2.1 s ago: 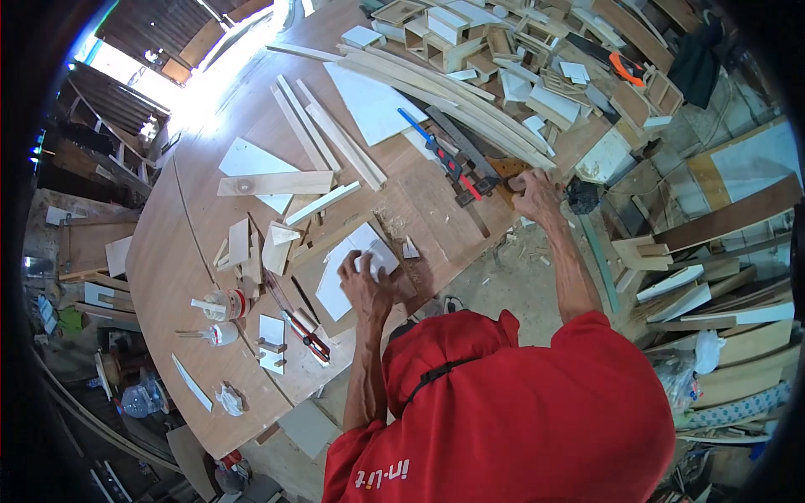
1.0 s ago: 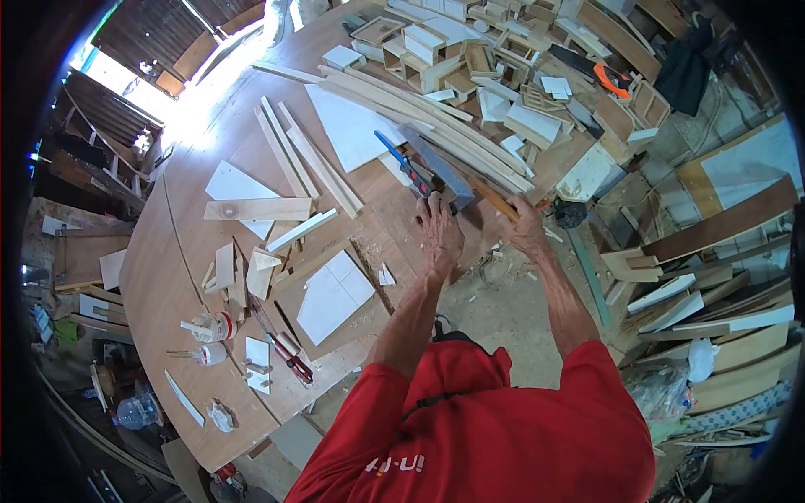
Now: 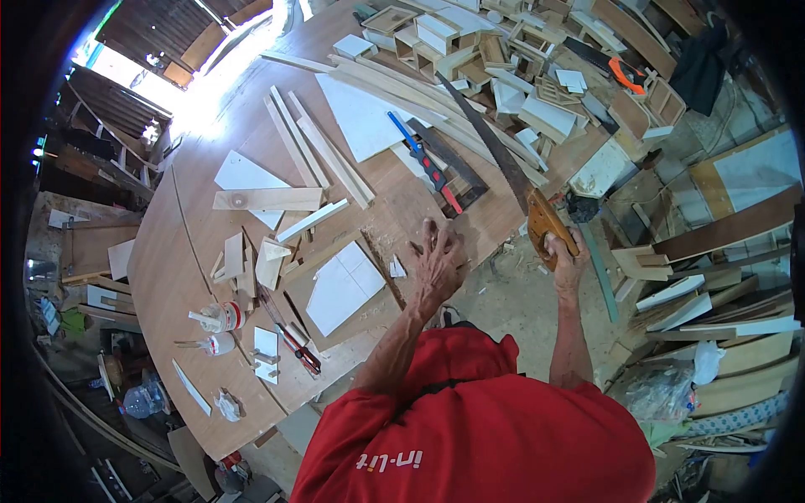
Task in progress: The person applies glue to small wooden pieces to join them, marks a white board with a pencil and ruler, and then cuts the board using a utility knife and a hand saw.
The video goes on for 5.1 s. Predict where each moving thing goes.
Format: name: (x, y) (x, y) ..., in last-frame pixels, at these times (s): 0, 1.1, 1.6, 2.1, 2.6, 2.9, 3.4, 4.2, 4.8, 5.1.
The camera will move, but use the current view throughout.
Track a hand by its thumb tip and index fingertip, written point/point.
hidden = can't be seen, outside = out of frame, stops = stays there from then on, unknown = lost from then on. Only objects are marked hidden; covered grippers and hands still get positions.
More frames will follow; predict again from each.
hand saw with wooden handle: (519, 186) (520, 205) (507, 209) (504, 210) (477, 250) (458, 272) (443, 296) (432, 324) stops
white board with pencil lines: (343, 287) (343, 287) (343, 287) (343, 287) (346, 285) (348, 284) (366, 274) (371, 270) (375, 268) (377, 267)
rectangular brown plywood piece: (416, 220) (404, 203) (393, 194) (400, 197) (405, 205) stops
left hand: (466, 272)/(461, 239) (430, 227)/(425, 203) (427, 215)/(394, 190) (443, 219)/(418, 199) (367, 296)/(330, 264) (364, 336)/(329, 284) (378, 316)/(345, 277) (368, 269)/(341, 244) (393, 289)/(365, 255) (394, 286)/(366, 254)
right hand: (554, 234)/(556, 240) (549, 254)/(550, 260) (540, 260)/(543, 266) (538, 264)/(541, 268) (519, 301)/(519, 300) (501, 321)/(504, 324) (487, 347)/(491, 351) (475, 377)/(478, 382) (465, 375)/(469, 380) (466, 373)/(472, 375)

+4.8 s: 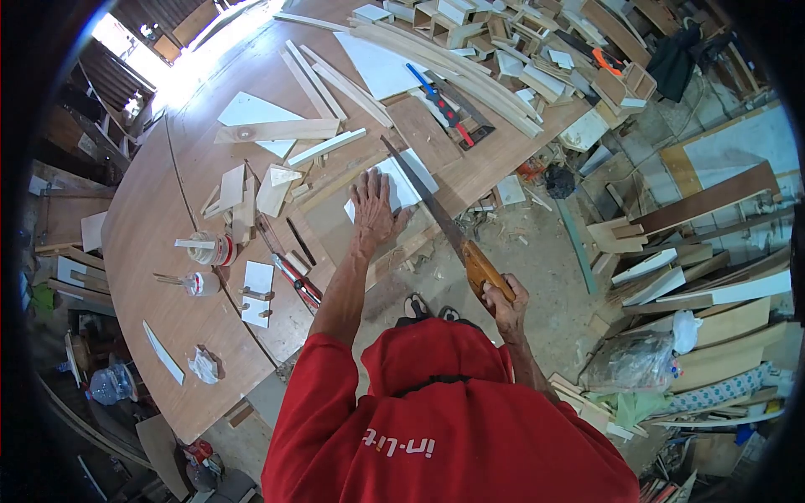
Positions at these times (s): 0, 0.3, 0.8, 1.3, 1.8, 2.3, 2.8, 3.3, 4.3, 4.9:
hand saw with wooden handle: (450, 230) (452, 231) (453, 231) (455, 226) (456, 229) (454, 225) (457, 233) (451, 222) (458, 238) (462, 244)
left hand: (408, 209)/(382, 175) (410, 206)/(384, 173) (398, 178)/(385, 163) (387, 164)/(380, 162) (388, 162)/(381, 163) (389, 160)/(380, 161) (389, 161)/(380, 163) (389, 161)/(381, 161) (392, 183)/(383, 163) (392, 182)/(384, 163)
right hand: (488, 284)/(492, 291) (488, 284)/(494, 288) (481, 286)/(486, 261) (485, 284)/(488, 259) (488, 289)/(492, 260) (485, 280)/(488, 251) (485, 288)/(488, 263) (478, 280)/(481, 250) (486, 291)/(489, 262) (487, 297)/(491, 268)

